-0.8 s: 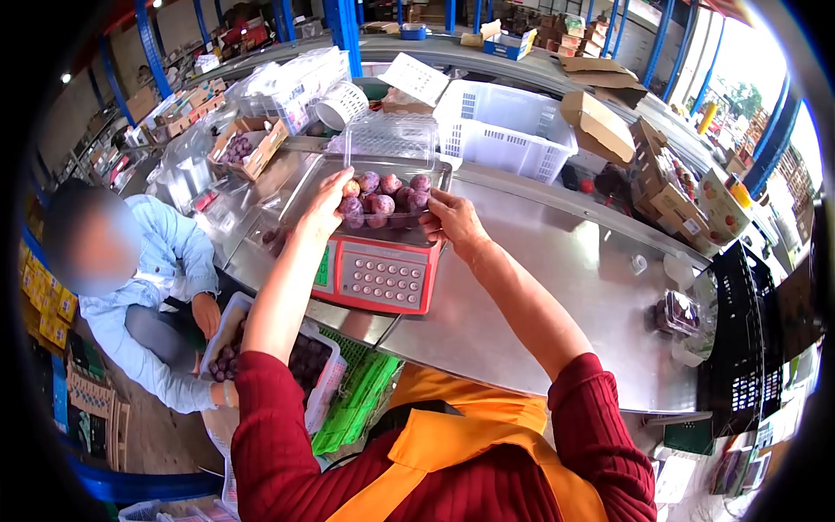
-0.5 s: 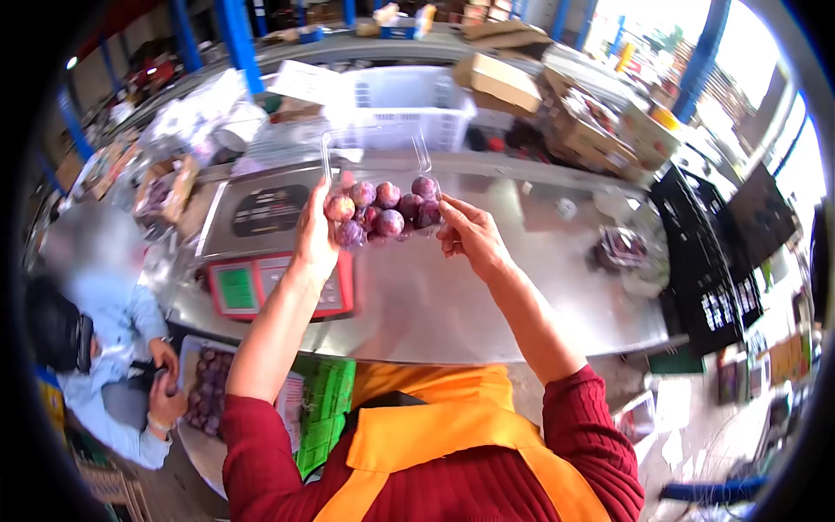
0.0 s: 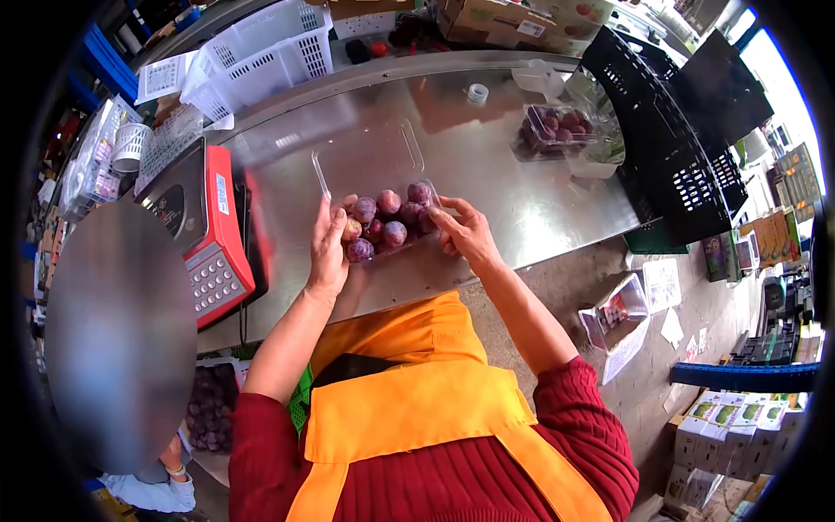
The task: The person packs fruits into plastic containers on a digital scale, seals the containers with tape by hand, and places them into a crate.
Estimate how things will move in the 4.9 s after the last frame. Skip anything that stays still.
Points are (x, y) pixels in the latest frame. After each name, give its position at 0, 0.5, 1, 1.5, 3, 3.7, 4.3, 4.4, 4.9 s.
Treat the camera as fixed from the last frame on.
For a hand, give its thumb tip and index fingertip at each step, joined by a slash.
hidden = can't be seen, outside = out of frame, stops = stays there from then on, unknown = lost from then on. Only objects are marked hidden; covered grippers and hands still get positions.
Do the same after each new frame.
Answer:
clear clamshell full of plums: (388, 221) (386, 221) (403, 215) (456, 219) hidden (577, 164) stops
clear clamshell with a few plums: (126, 321) (126, 321) (126, 321) (126, 321) (126, 321) (106, 324) (146, 239) (152, 234) (154, 231)
left hand: (341, 209)/(338, 190) (298, 191)/(325, 185) (407, 229)/(428, 203) (409, 238)/(388, 202) (152, 372)/(149, 367) (104, 332)/(112, 332) (132, 256)/(145, 256) (140, 255)/(153, 255) (235, 378)/(216, 375)
right hand: (433, 212)/(436, 203) (438, 203)/(437, 201) (456, 205)/(442, 205) (516, 210)/(506, 206) (210, 319)/(180, 325) (332, 286)/(324, 284) (337, 293)/(329, 293) stops

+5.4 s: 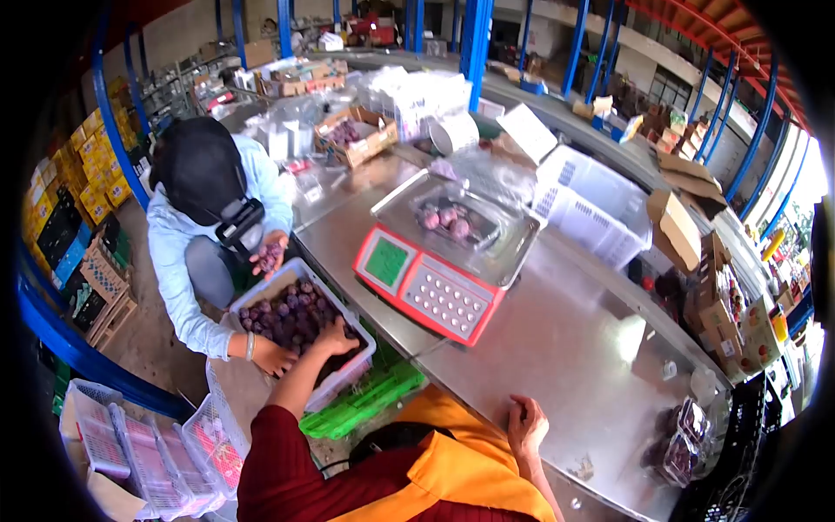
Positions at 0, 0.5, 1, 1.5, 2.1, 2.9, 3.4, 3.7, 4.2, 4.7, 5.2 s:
dark purple plum: hidden (335, 330) (400, 344) (527, 391) (589, 473) hidden hidden hidden hidden hidden hidden
purple plum: hidden hidden (380, 355) (501, 395) (544, 419) (536, 414) (562, 425) (555, 412) (539, 403) (549, 407) (545, 413)
reddish purple plum: hidden hidden hidden hidden (536, 429) (528, 426) (544, 439) (540, 410) (518, 402) (518, 398) (522, 407)
left hand: (358, 343)/(337, 319) (343, 339)/(335, 322) (399, 360)/(406, 327) (513, 410)/(527, 376) (560, 408)/(557, 415) (552, 402)/(546, 412) (568, 418)/(570, 423) (552, 430)/(568, 402) (532, 417)/(545, 385) (523, 418)/(533, 388) (533, 422)/(542, 396)
right hand: (519, 406)/(515, 401) (520, 404)/(515, 398) (444, 382)/(447, 362) (525, 407)/(531, 385) (589, 476)/(591, 470) outside (561, 500)/(552, 497) (557, 447)/(563, 434) (532, 417)/(548, 399) (553, 417)/(550, 394) (527, 421)/(542, 397)

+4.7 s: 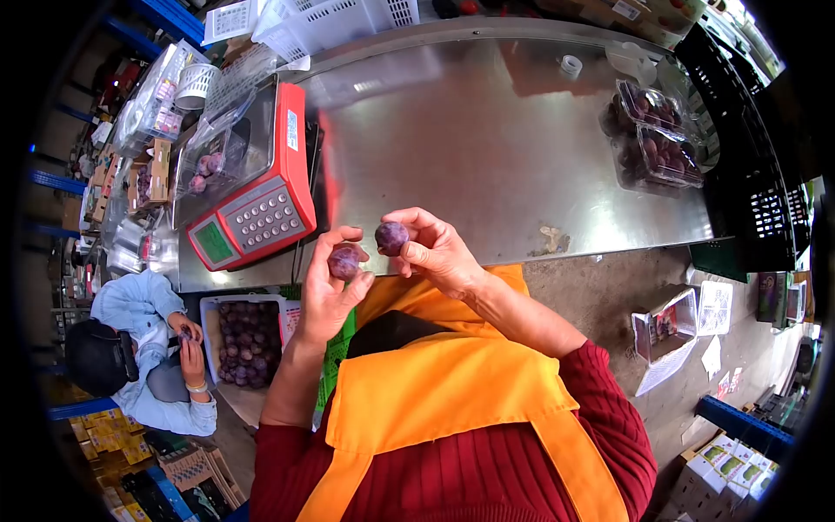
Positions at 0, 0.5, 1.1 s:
purple plum: (391, 238) (399, 244) (429, 239)
left hand: (371, 276)/(355, 235) (390, 268)/(365, 236) (334, 250)/(357, 219)
right hand: (402, 245)/(385, 220) (382, 273)/(378, 231) (403, 238)/(405, 231)

